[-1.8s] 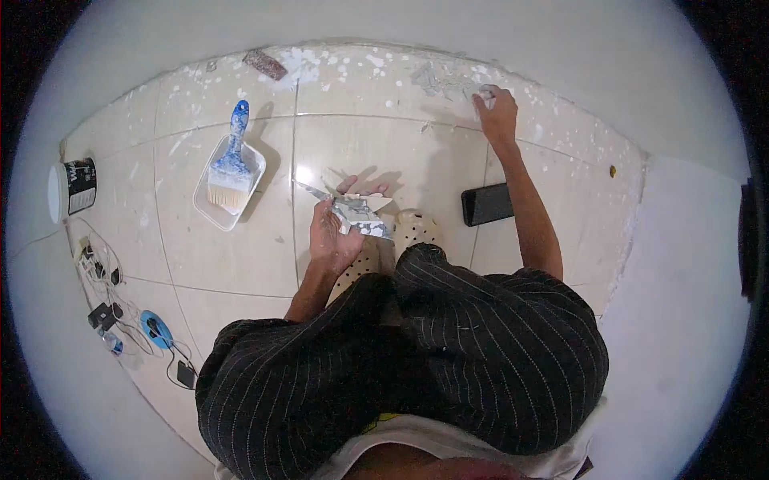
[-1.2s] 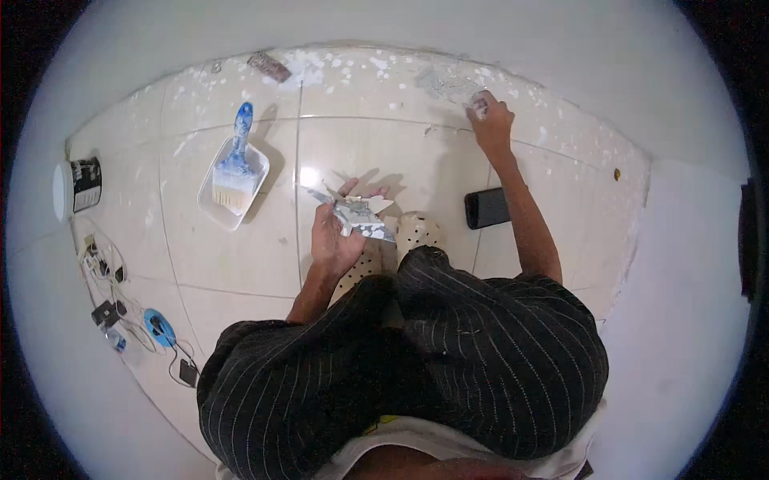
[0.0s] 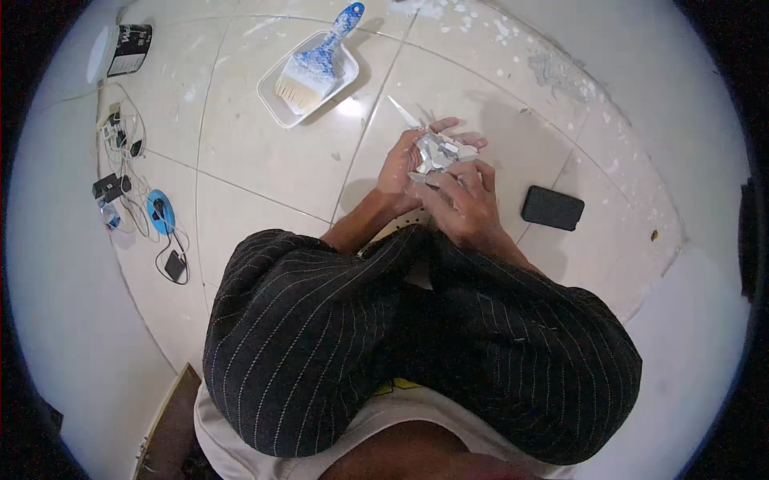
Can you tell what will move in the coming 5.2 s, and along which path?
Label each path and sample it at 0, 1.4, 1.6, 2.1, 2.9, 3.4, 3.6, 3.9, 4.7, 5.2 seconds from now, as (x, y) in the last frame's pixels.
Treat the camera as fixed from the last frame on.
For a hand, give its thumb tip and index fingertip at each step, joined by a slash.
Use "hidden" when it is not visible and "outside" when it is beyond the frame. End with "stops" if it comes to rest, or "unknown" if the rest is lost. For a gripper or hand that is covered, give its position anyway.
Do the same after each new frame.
left hand: (423, 124)/(459, 122) (425, 138)/(450, 126) (416, 128)/(447, 125) (412, 130)/(441, 125) (419, 129)/(451, 126) (410, 121)/(456, 122) (414, 120)/(454, 124) (410, 124)/(450, 123) (402, 124)/(443, 124) (408, 123)/(449, 124)
right hand: (431, 200)/(421, 188) (569, 124)/(575, 119) (579, 111)/(588, 102) (577, 108)/(584, 100) (497, 143)/(502, 129) (448, 177)/(451, 161) (501, 143)/(509, 131) (570, 122)/(575, 121) (569, 117)/(575, 111) (438, 186)/(437, 159)

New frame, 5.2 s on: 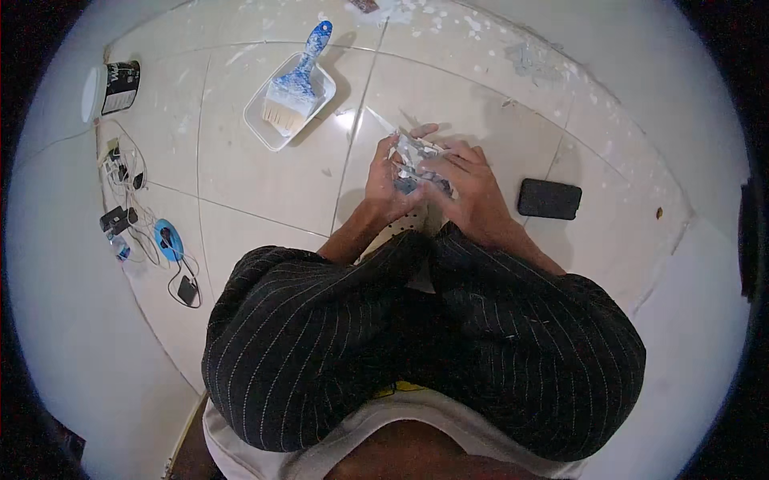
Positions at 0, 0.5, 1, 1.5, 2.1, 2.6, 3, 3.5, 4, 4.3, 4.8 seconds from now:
right hand: (427, 190)/(423, 164) (556, 114)/(562, 106) (556, 111)/(565, 109) (550, 107)/(559, 102) (552, 105)/(560, 101) (548, 100)/(557, 94) (431, 165)/(433, 147) (472, 131)/(473, 115) (533, 84)/(542, 74) (522, 80)/(530, 70) (519, 79)/(524, 68)

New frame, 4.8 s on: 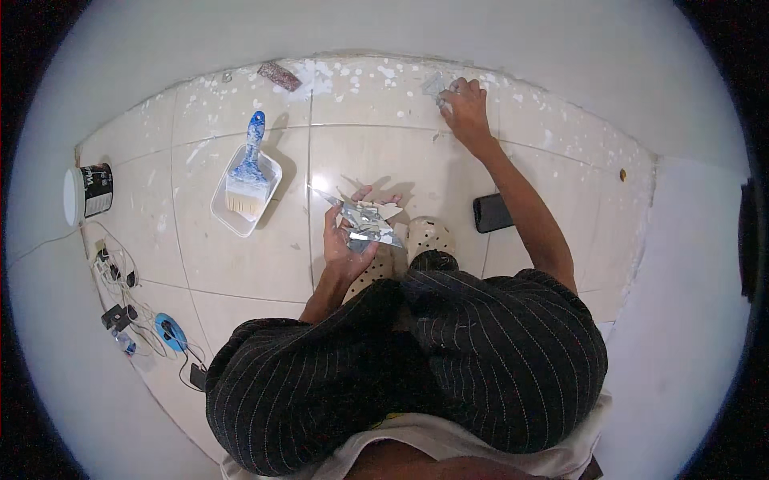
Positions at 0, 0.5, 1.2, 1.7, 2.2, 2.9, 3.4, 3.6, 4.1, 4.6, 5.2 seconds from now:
right hand: (443, 108)/(445, 96) (415, 145)/(419, 129) (461, 129)/(467, 116) (451, 102)/(447, 94) (449, 137)/(442, 125) (451, 129)/(451, 115) (391, 221)/(391, 206) (384, 227)/(384, 209) (459, 129)/(466, 119) stops

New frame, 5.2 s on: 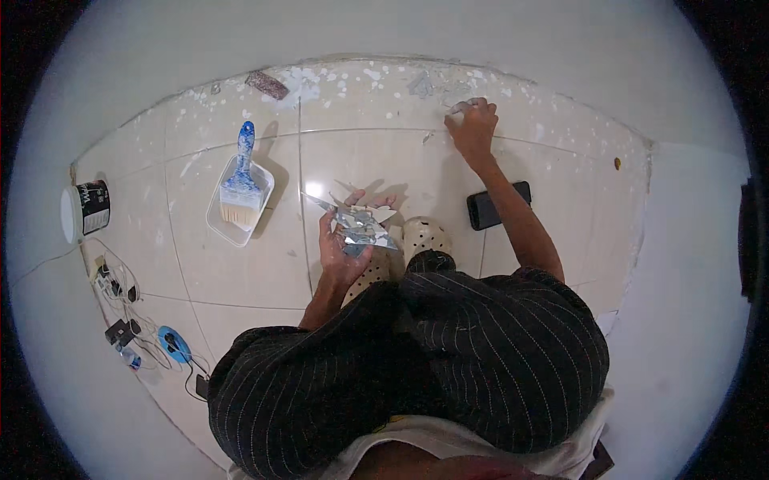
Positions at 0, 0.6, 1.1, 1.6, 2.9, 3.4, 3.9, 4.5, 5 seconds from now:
bunch of broken mirror shards: (361, 228) (363, 226) (358, 225) (353, 216) (350, 190) (365, 223) (362, 228) (368, 238) (368, 233)
left hand: (331, 207)/(365, 190) (352, 216)/(369, 199) (357, 216)/(352, 194) (358, 218)/(344, 175) (358, 195)/(362, 159) (367, 230)/(370, 192) (326, 211)/(365, 188) (334, 219)/(368, 196) (340, 217)/(376, 193)
right hand: (449, 121)/(457, 111) (413, 178)/(412, 163) (375, 244)/(364, 221) (433, 252)/(448, 241) (407, 236)/(425, 200) (435, 233)/(455, 187) (468, 93)/(476, 69) (461, 92)/(453, 83) (415, 175)/(416, 158)

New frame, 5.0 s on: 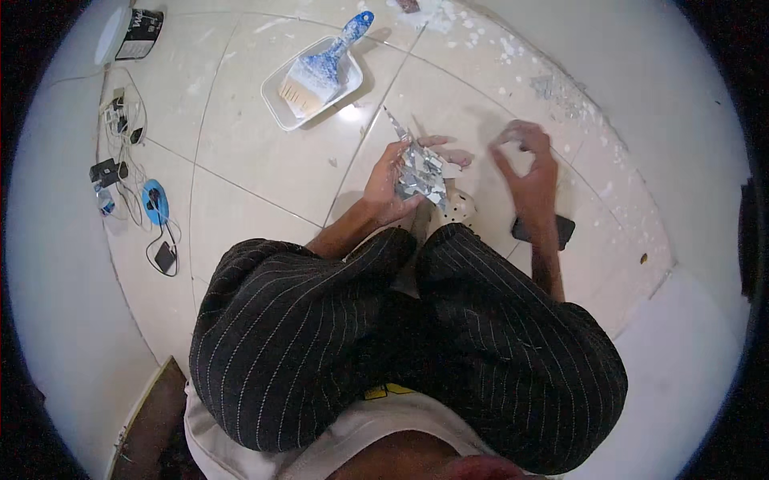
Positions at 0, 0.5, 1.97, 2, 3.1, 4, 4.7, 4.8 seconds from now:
long narrow mirror shard: hidden hidden hidden hidden hidden (506, 149) (418, 168) (420, 165)
left hand: (409, 141)/(448, 143) (412, 144)/(447, 146) (396, 150)/(430, 149) (397, 151)/(431, 149) (399, 147)/(438, 150) (401, 140)/(445, 145) (391, 140)/(440, 144) (392, 142)/(440, 146)
right hand: (495, 150)/(504, 138) (470, 172)/(474, 155) (546, 101)/(542, 91) (546, 100)/(542, 91) (538, 103)/(542, 93) (523, 142)/(525, 131) (431, 180)/(440, 166) (435, 181)/(446, 167)

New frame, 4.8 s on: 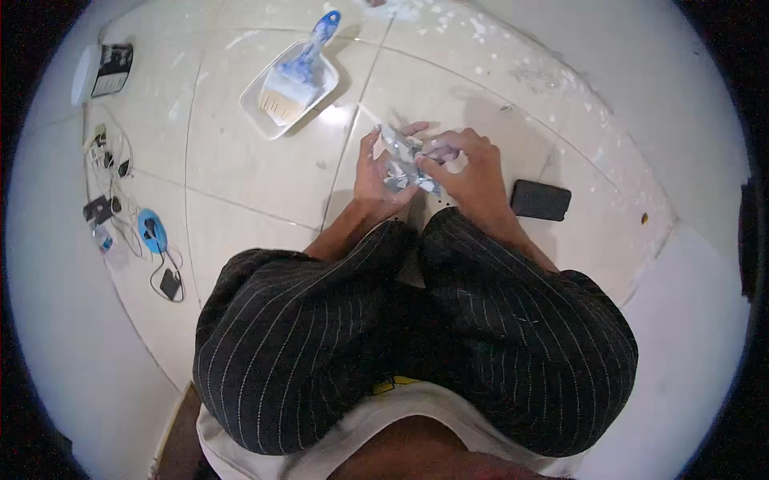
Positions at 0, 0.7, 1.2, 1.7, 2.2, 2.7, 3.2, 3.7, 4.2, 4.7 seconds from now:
left hand: (377, 132)/(426, 129) (368, 129)/(408, 130) (365, 125)/(405, 121) (363, 123)/(403, 120) (365, 123)/(404, 121) (365, 125)/(405, 120) (365, 130)/(408, 127) (359, 129)/(414, 124) (371, 129)/(416, 129) (370, 127)/(418, 127)
right hand: (425, 165)/(434, 149) (497, 203)/(530, 202) (491, 199)/(526, 197) (486, 200)/(521, 194) (488, 202)/(523, 194) (487, 201)/(523, 193) (518, 129)/(535, 117) (530, 82)/(527, 74) stops

